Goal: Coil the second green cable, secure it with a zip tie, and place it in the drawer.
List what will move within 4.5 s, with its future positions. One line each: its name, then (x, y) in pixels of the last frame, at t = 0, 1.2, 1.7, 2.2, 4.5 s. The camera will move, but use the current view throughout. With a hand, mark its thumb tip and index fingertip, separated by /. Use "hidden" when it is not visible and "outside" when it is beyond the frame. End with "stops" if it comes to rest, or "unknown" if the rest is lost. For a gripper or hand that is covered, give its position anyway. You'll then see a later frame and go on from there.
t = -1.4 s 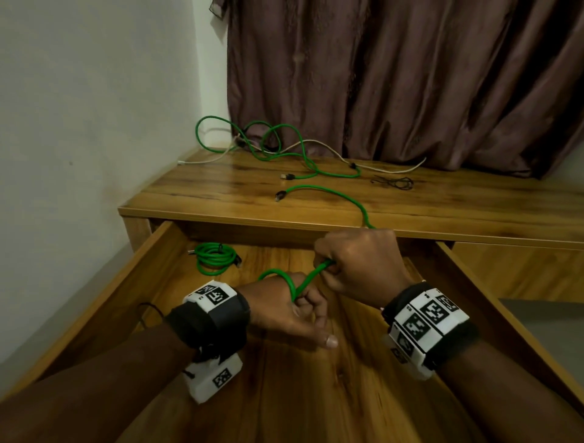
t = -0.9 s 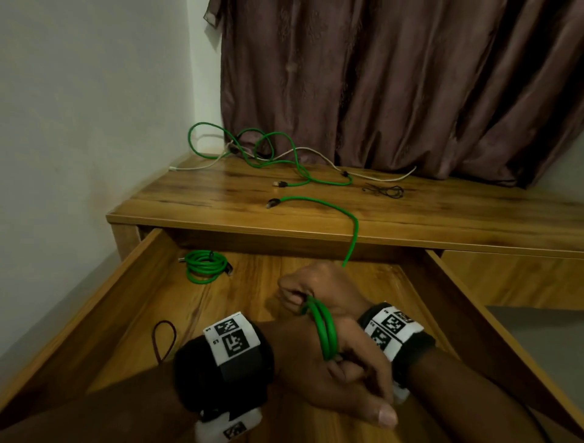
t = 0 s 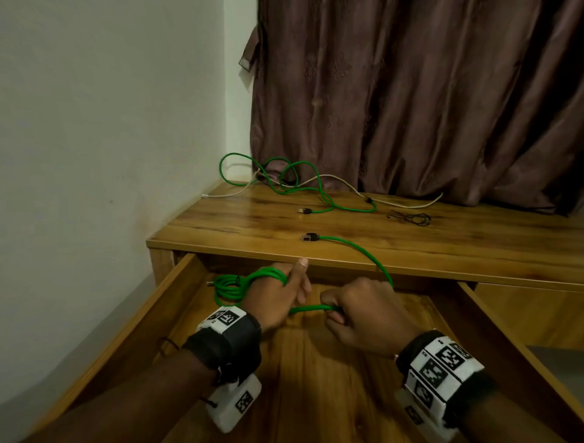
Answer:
green cable: (269, 275) (333, 340) (303, 305) (277, 274) hidden
left hand: (303, 257)/(306, 291) (383, 385)/(349, 399) unknown
right hand: (330, 316)/(345, 319) (323, 281)/(338, 301) unknown

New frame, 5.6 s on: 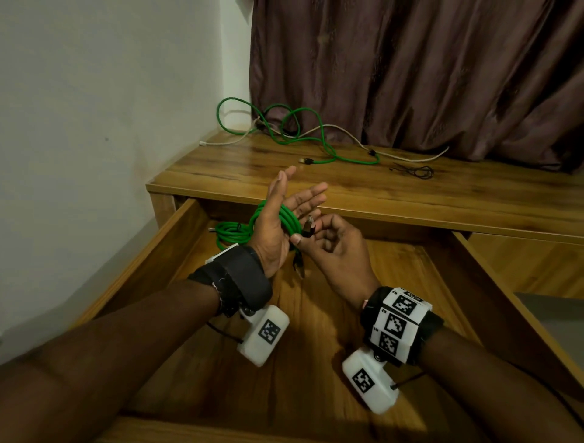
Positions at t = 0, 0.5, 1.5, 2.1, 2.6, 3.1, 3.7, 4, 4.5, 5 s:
green cable: hidden hidden hidden hidden hidden hidden (329, 237) (338, 249) (327, 222) (332, 236)

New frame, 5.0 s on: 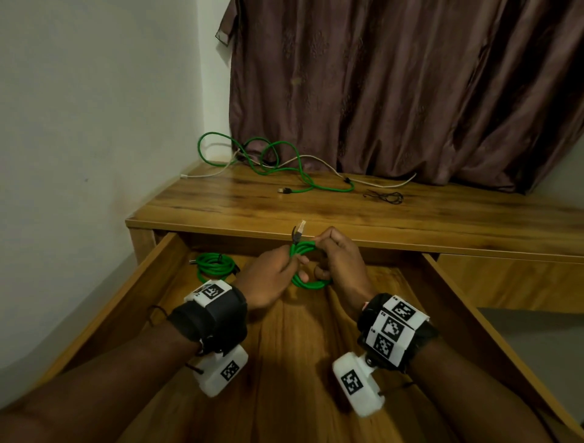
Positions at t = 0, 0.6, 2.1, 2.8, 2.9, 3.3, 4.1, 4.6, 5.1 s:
green cable: (309, 264) (311, 266) (319, 238) (318, 238) (318, 238) (317, 238) (315, 239) (314, 239) (289, 252)
black zip tie: hidden hidden hidden hidden hidden (370, 220) (357, 201) (345, 185) (318, 262)
left hand: (300, 253)/(306, 262) (305, 256)/(297, 260) (306, 226)/(300, 228) (306, 225)/(299, 225) (306, 226)/(299, 228) (306, 225)/(300, 226) (305, 226)/(299, 227) (301, 229)/(296, 227) (278, 245)/(277, 241)
right hand: (320, 241)/(316, 248) (311, 235)/(308, 251) (346, 198)/(357, 204) (351, 211)/(351, 208) (352, 217)/(349, 216) (372, 200)/(375, 201) (354, 216)/(357, 216) (350, 181)/(349, 181) (315, 264)/(318, 258)

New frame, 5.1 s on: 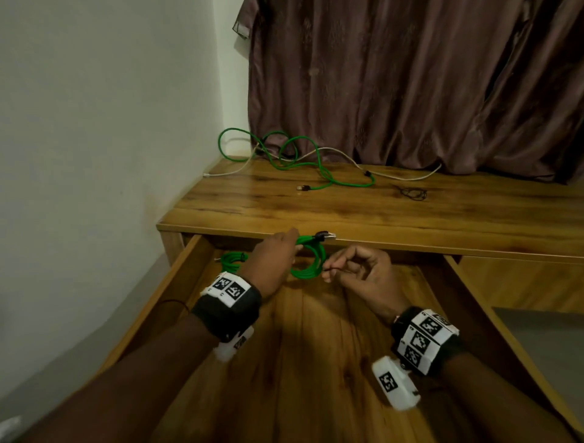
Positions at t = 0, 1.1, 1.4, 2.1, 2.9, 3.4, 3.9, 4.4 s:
green cable: (308, 257) (312, 283) (305, 277) (320, 293) (317, 296) (314, 290) (323, 280) (317, 268)
black zip tie: (336, 269) (321, 270) (313, 284) (322, 274) (317, 276) (314, 270) (324, 256) (315, 253)
left hand: (297, 250)/(296, 246) (302, 271)/(299, 247) (296, 268)/(296, 238) (317, 271)/(322, 268) (314, 272)/(324, 274) (310, 269)/(315, 271) (315, 260)/(321, 253) (309, 251)/(312, 241)
right hand: (333, 272)/(336, 266) (325, 275)/(324, 271) (316, 291)/(314, 287) (329, 299)/(327, 287) (321, 287)/(322, 285) (321, 286)/(320, 280) (327, 261)/(333, 255) (325, 265)/(324, 260)

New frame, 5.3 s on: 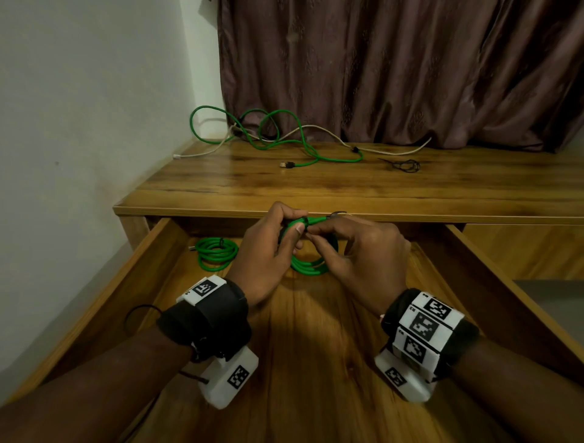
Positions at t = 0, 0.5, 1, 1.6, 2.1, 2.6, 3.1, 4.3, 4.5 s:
green cable: (310, 247) (310, 247) (308, 250) (307, 252) (307, 253) (309, 255) (307, 249) (309, 256) (306, 259)
left hand: (299, 228)/(302, 220) (298, 227)/(300, 219) (299, 229)/(302, 221) (301, 230)/(305, 224) (302, 230)/(304, 227) (304, 232)/(308, 228) (298, 227)/(302, 219) (305, 233)/(309, 229) (304, 234)/(306, 237)
right hand: (314, 233)/(314, 227) (311, 242)/(314, 237) (312, 237)/(314, 232) (315, 235)/(316, 229) (314, 231)/(316, 223) (314, 232)/(314, 224) (314, 232)/(317, 227) (315, 230)/(322, 218) (311, 235)/(315, 218)

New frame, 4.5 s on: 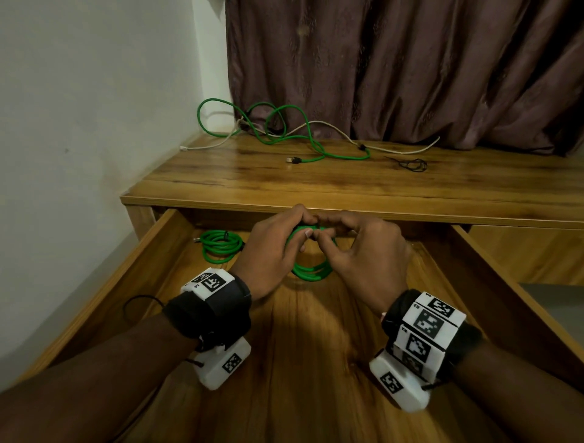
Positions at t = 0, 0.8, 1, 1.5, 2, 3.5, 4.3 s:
green cable: (311, 254) (322, 270) (325, 268) (316, 260) (323, 262) (319, 261) (330, 258)
black zip tie: (315, 230) (328, 241) (333, 241) (318, 233) (326, 238) (327, 230) (335, 226)
left hand: (310, 230)/(312, 232) (318, 256)/(329, 241) (320, 255)/(335, 237) (309, 240)/(318, 237) (318, 243)/(319, 242) (317, 240)/(308, 247) (326, 239)/(318, 247)
right hand: (318, 231)/(322, 214) (332, 228)/(338, 227) (339, 226)/(341, 228) (324, 223)/(325, 217) (327, 225)/(334, 242) (338, 218)/(338, 223) (338, 216)/(337, 223)

